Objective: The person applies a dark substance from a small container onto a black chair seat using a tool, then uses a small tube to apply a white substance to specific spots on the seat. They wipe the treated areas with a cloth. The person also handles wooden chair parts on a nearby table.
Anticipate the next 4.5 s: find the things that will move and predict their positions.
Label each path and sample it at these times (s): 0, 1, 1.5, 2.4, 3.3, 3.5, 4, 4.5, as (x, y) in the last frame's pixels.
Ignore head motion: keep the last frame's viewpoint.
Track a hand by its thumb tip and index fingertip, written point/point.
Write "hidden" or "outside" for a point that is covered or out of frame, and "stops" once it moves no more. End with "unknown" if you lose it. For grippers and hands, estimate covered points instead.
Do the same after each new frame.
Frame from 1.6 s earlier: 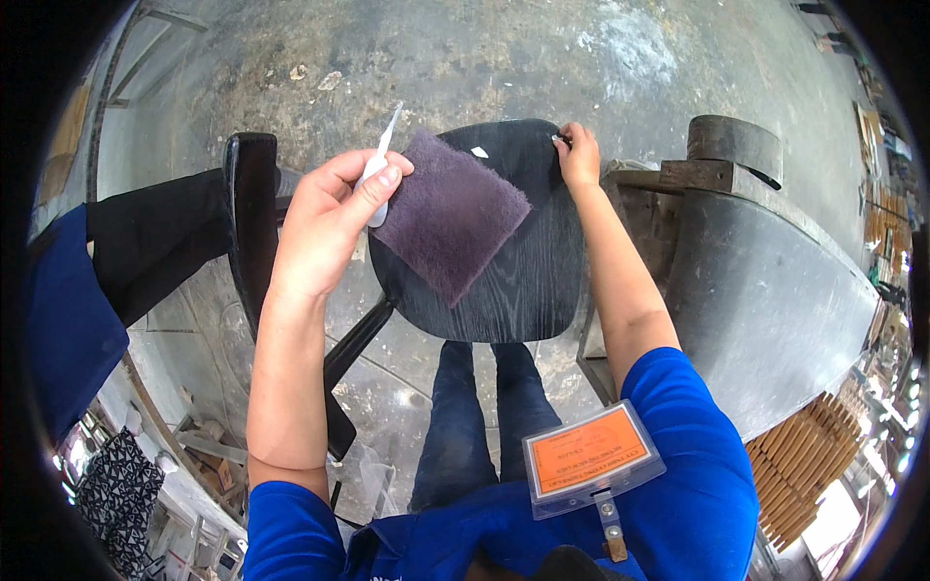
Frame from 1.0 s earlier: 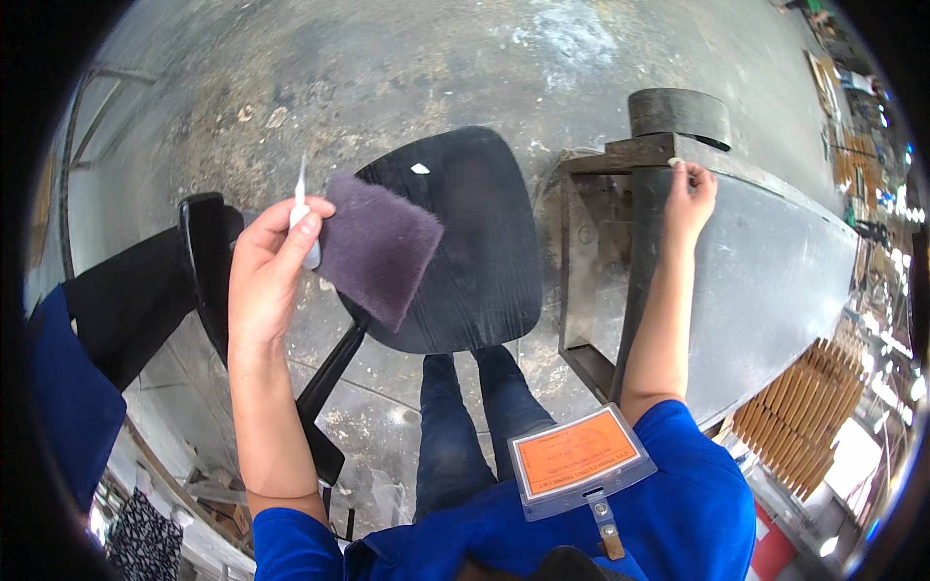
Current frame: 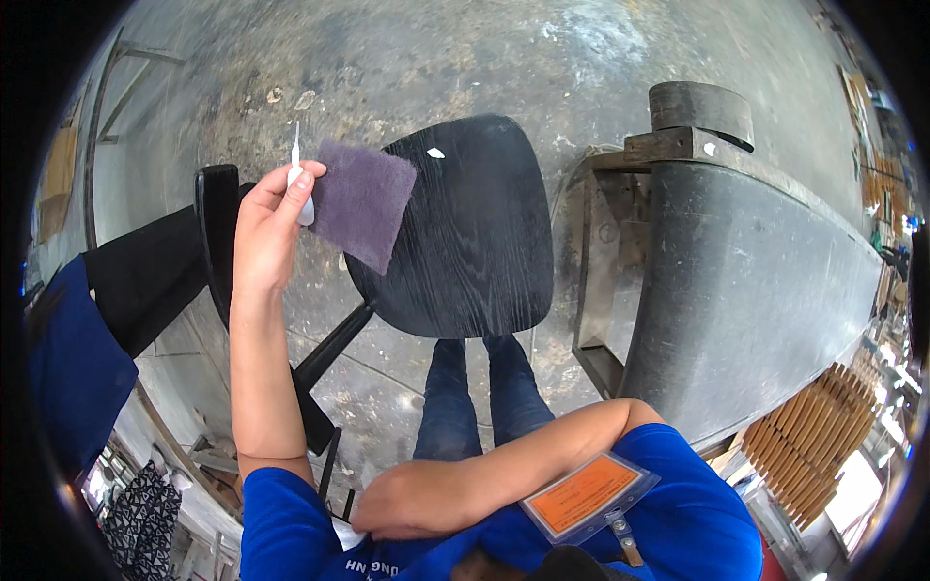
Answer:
small white glue bottle: (299, 186) (386, 203) (433, 229) (453, 208) (407, 205) stops
purple scouring pad: (360, 203) (425, 212) (439, 202) stops
flat metal scraper blade: hidden (578, 213) (515, 250) (512, 236) (532, 140) stops
left hand: (305, 173)/(319, 166) (393, 193)/(398, 191) (432, 211)/(443, 216) (473, 202)/(461, 185) (417, 187)/(412, 178) stops
right hand: (386, 544)/(366, 528) (575, 234)/(587, 213) (523, 278)/(539, 256) (503, 229)/(508, 209) (513, 125)/(514, 126) stops

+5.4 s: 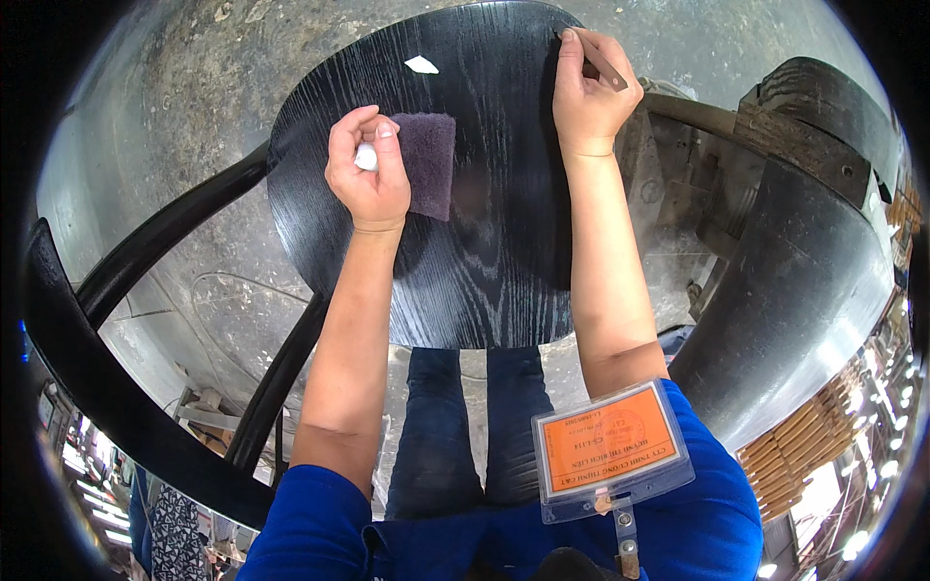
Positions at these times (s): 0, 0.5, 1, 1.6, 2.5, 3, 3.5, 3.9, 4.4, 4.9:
flat metal scraper blade: (597, 61) (603, 60) (603, 62) (602, 63) (596, 67) (598, 77) (599, 64) (595, 67) (597, 76) (632, 69)
right hand: (570, 34)/(571, 33) (574, 33)/(574, 33) (573, 37)/(575, 38) (572, 35)/(574, 37) (567, 40)/(568, 44) (570, 51)/(573, 54) (566, 38)/(568, 40) (565, 39)/(568, 42) (568, 49)/(572, 50) (596, 40)/(593, 43)

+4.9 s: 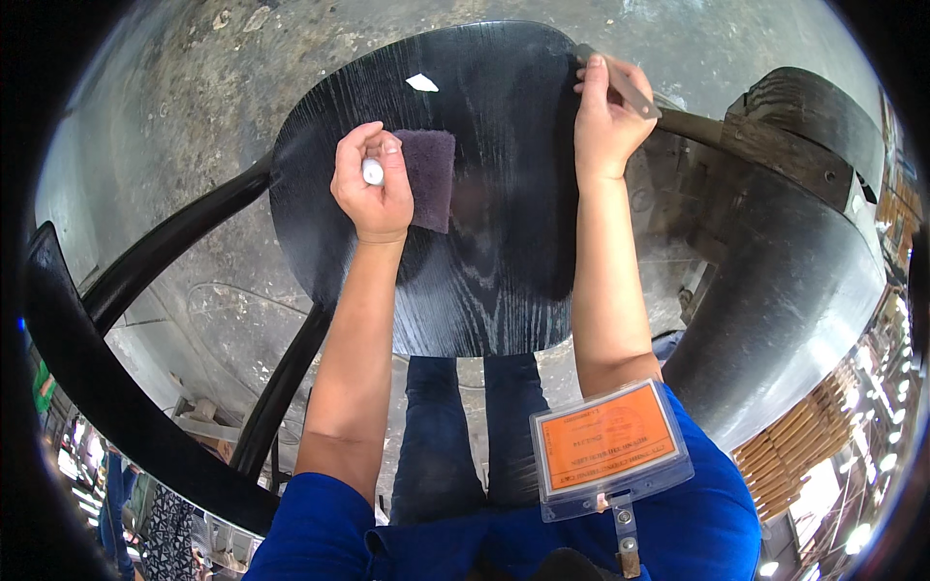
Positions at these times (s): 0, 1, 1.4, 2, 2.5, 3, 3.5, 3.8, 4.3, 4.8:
flat metal scraper blade: (622, 84) (611, 60) (605, 63) (610, 70) (608, 81) (611, 69) (610, 76) stops
right hand: (588, 57)/(585, 60) (581, 38)/(579, 38) (575, 39)/(576, 41) (579, 46)/(580, 50) (581, 57)/(582, 61) (580, 48)/(578, 48) stops

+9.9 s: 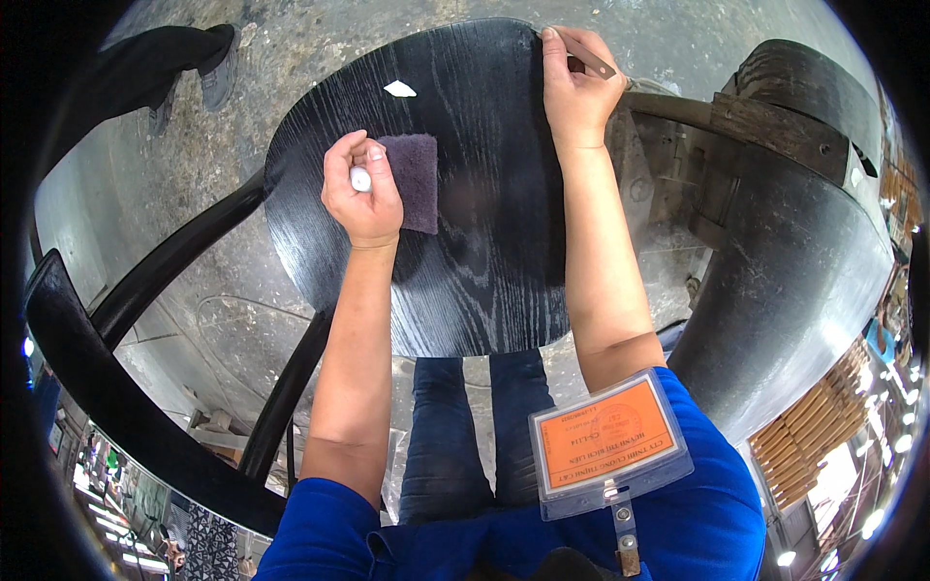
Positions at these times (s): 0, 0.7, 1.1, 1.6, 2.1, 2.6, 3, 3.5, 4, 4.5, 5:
flat metal scraper blade: (583, 54) (580, 56) (578, 55) (594, 63) (590, 65) (593, 70) (591, 70) (590, 73) (588, 61) (565, 46) (607, 126)
right hand: (548, 33)/(551, 34) (549, 36)/(551, 38) (546, 35)/(547, 37) (565, 42)/(564, 44) (557, 43)/(561, 46) (562, 47)/(564, 50) (562, 49)/(562, 53) (563, 52)/(563, 56) (559, 40)/(558, 41) (535, 28)/(536, 28) (549, 91)/(543, 92)

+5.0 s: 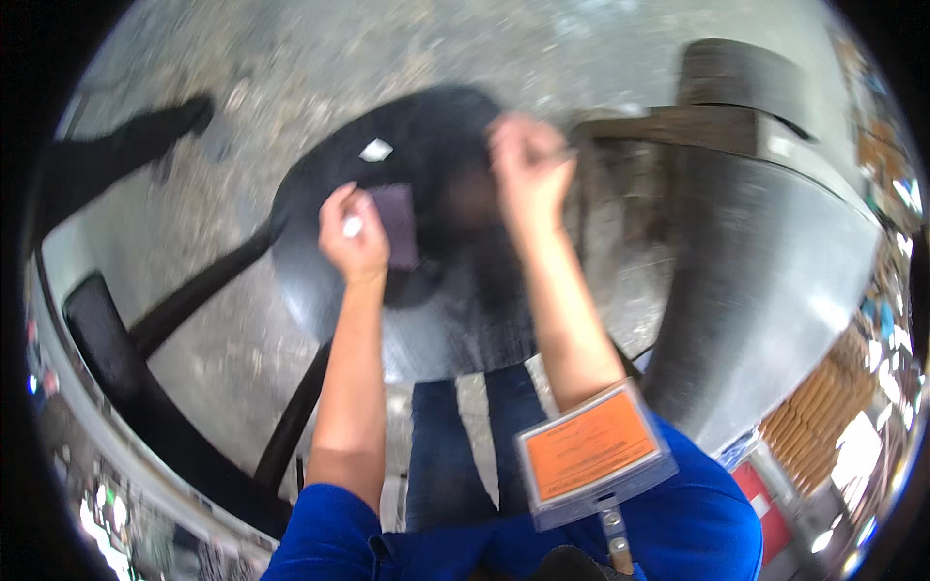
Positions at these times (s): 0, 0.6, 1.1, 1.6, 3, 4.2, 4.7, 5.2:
small white glue bottle: (352, 225) (308, 196) hidden hidden hidden (329, 182) (331, 190) (332, 189)
purple scouring pad: (392, 224) (392, 224) (392, 224) (392, 224) (392, 224) (480, 230) (493, 216) (493, 216)
flat metal scraper blade: (552, 157) (556, 407) (698, 544) hidden hidden hidden hidden hidden
left hand: (359, 200)/(348, 187) (338, 174)/(344, 176) unknown
right hand: (499, 135)/(496, 136) (546, 419)/(553, 407) (679, 562)/(683, 540) unknown

